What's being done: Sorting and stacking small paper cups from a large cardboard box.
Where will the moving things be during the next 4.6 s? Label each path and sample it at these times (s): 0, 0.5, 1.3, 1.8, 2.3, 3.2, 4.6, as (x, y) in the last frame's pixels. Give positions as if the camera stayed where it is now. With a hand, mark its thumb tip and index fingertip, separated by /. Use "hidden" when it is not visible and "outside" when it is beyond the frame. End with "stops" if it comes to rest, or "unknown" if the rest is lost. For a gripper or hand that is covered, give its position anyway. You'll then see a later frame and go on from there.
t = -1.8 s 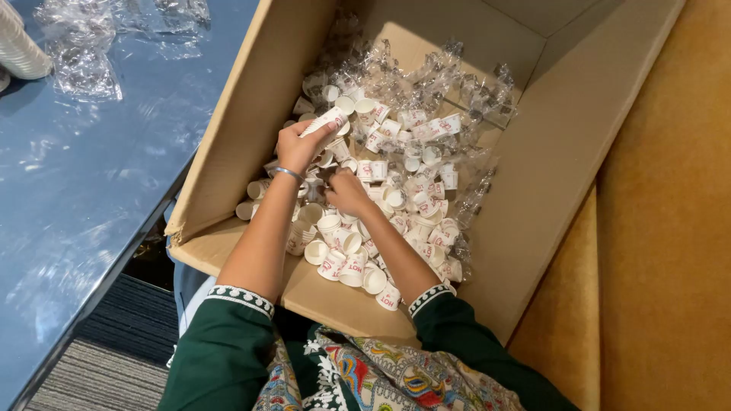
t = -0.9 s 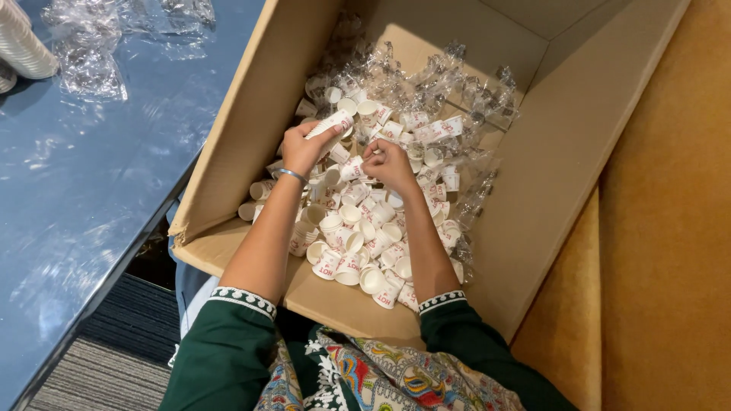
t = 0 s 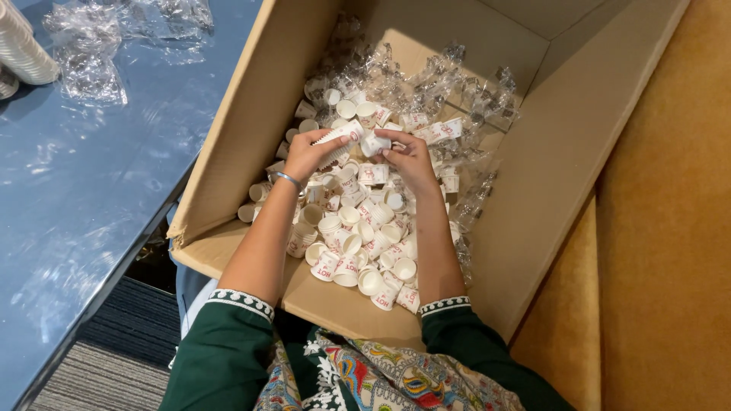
stack of white paper cups: (337, 139) (348, 146) (344, 154) (342, 161) (336, 159) (331, 151) (328, 142)
small white paper cup: (375, 143) (390, 134) (364, 163) (358, 173) (358, 162) hidden hidden
left hand: (344, 140)/(341, 139) (345, 137)/(349, 150) (353, 152)/(350, 157) (353, 157)/(344, 168) (346, 156)/(342, 163) (342, 150)/(333, 160) (337, 139)/(331, 146)
right hand: (382, 152)/(375, 134) (392, 127)/(384, 128) (356, 174)/(365, 176) (349, 182)/(360, 175) (355, 177)/(360, 153) (354, 194)/(354, 193) (334, 188)/(342, 171)

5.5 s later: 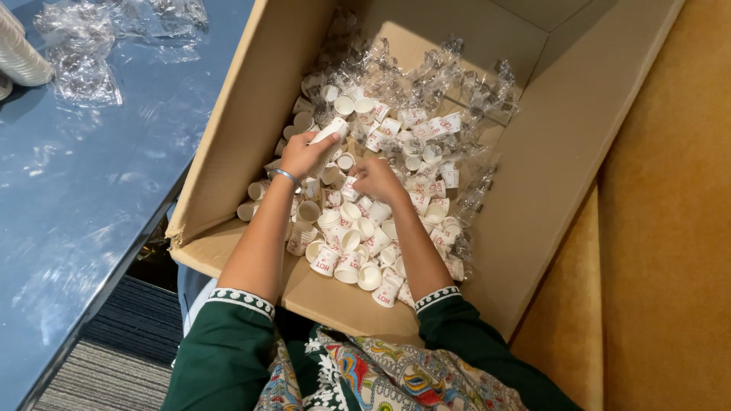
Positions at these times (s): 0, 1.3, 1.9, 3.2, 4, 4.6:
stack of white paper cups: (327, 139) (339, 160) (348, 163) (338, 156) (337, 158) (333, 152)
small white paper cup: (352, 186) (379, 143) (368, 152) hidden hidden hidden
left hand: (336, 137)/(329, 145) (348, 156)/(337, 169) (353, 159)/(352, 167) (347, 152)/(338, 162) (344, 150)/(340, 155) (342, 145)/(333, 161)
right hand: (357, 189)/(353, 178) (380, 139)/(375, 127) (377, 133)/(362, 140) (371, 159)/(376, 157) (367, 159)/(365, 154) (359, 175)/(359, 172)

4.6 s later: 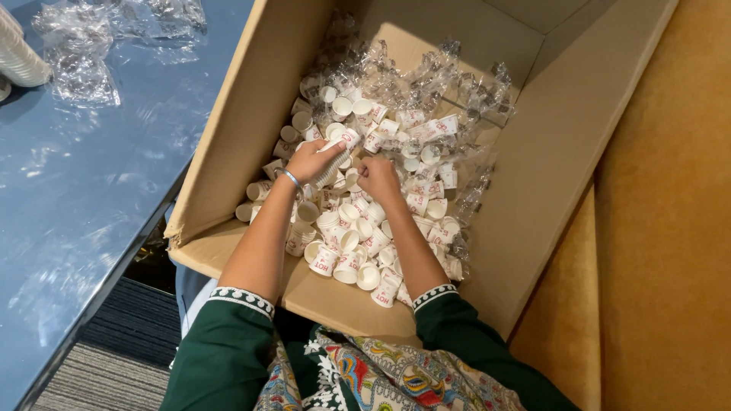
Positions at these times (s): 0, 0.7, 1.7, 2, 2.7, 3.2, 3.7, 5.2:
stack of white paper cups: (335, 152) (341, 164) (334, 160) (339, 164) (332, 148) (326, 129) (334, 139) (363, 182)
clear plastic sleeve: hidden hidden hidden hidden (381, 126) (367, 88) (359, 94) (319, 125)
small white paper cup: (354, 178) (362, 147) hidden hidden hidden hidden hidden hidden
small white paper cup: hidden hidden (364, 161) (378, 138) hidden hidden hidden hidden
left hand: (343, 145)/(334, 161) (348, 157)/(339, 170) (341, 151)/(337, 152) (346, 156)/(344, 159) (340, 141)/(335, 139) (316, 113)/(338, 127) (330, 122)/(344, 135) (321, 124)/(291, 111)
right hand: (360, 175)/(360, 172) (369, 149)/(376, 151) (360, 173)/(361, 154) (385, 132)/(379, 131) (382, 159)/(387, 145) (384, 144)/(376, 141) (335, 184)/(362, 107) (395, 218)/(351, 155)

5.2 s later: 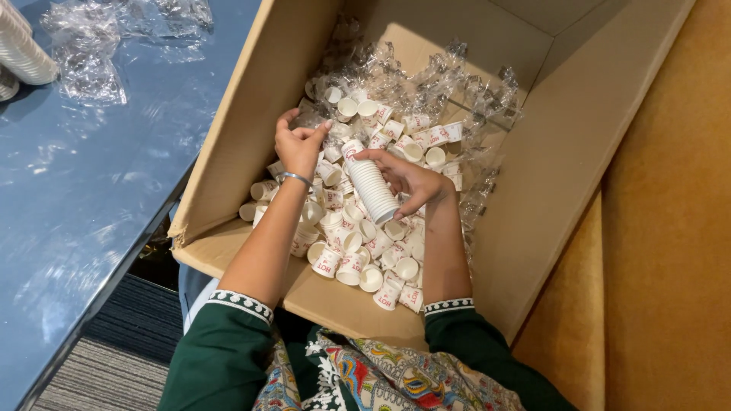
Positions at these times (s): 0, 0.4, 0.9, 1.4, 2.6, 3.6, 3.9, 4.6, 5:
stack of white paper cups: (369, 183) (363, 181) (357, 175) (350, 167) (356, 142) (349, 126) (371, 113) (350, 116) (327, 111)
clear plastic sleeve: (326, 126) (325, 122) (326, 117) (326, 97) (342, 89) (339, 86) (369, 94) (352, 120) (332, 118)
left hand: (327, 124)/(298, 112) (330, 124)/(301, 110) (337, 127)/(308, 113) (343, 132)/(316, 116) (357, 142)/(358, 145) (347, 121)/(361, 126) (373, 140)/(379, 151) (367, 136)/(367, 130) (348, 127)/(351, 130)
right hand: (401, 218)/(357, 155) (388, 214)/(349, 152) (381, 211)/(346, 147) (368, 212)/(345, 144) (364, 180)/(366, 141) (357, 144)/(373, 141) (381, 140)/(392, 135) (367, 141)/(378, 133) (368, 148)/(374, 143)

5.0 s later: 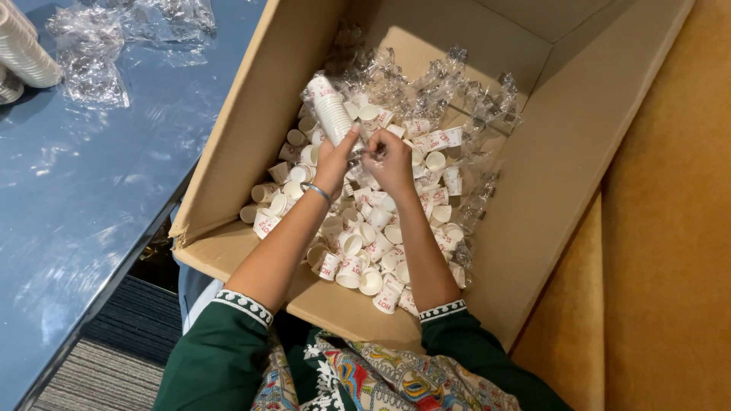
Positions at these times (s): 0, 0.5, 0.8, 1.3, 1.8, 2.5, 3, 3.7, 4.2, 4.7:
stack of white paper cups: (332, 113) (332, 116) (382, 152) (388, 145) (392, 140) (384, 140) (379, 133) (328, 102) (88, 61) outside
clear plastic sleeve: (337, 120) (334, 122) (378, 157) (383, 147) (386, 141) (382, 140) (379, 133) (328, 97) (88, 61) outside
left hand: (353, 129)/(356, 132) (355, 135)/(351, 131) (385, 176)/(384, 172) (363, 166)/(364, 153) (353, 155)/(360, 141) (350, 151)/(350, 141) (351, 141)/(332, 133) (348, 119)/(314, 83) (115, 64)/(10, 45) outside
right hand: (373, 151)/(380, 146) (380, 183)/(383, 174) (387, 138)/(399, 120) (398, 133)/(416, 115) (404, 130)/(413, 126) (392, 131)/(405, 123) (386, 130)/(413, 116) (360, 165)/(354, 151) (309, 289)/(284, 263) (317, 286)/(294, 263)

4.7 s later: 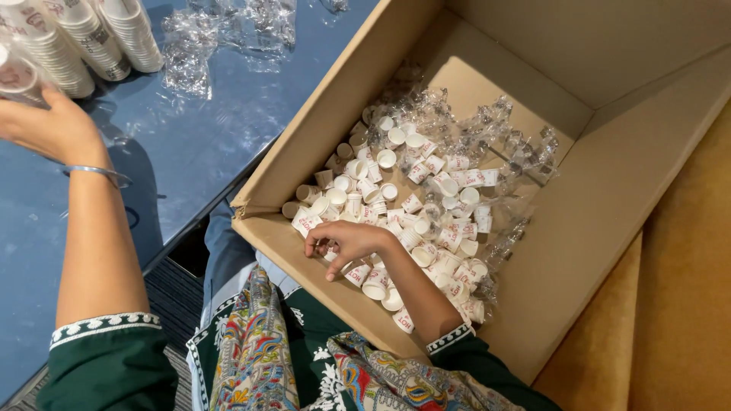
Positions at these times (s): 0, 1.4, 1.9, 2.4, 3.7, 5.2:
crumpled clear plastic wrapper: (188, 54) (188, 54) (188, 54) (188, 54) (163, 66) (427, 120)
crumpled clear plastic wrapper: (258, 25) (258, 25) (258, 25) outside (239, 66) (441, 145)
crumpled clear plastic wrapper: hidden outside outside outside (226, 53) (418, 91)
left hand: (49, 92)/(5, 90) outside outside outside (209, 45)/outside (472, 130)/(497, 65)

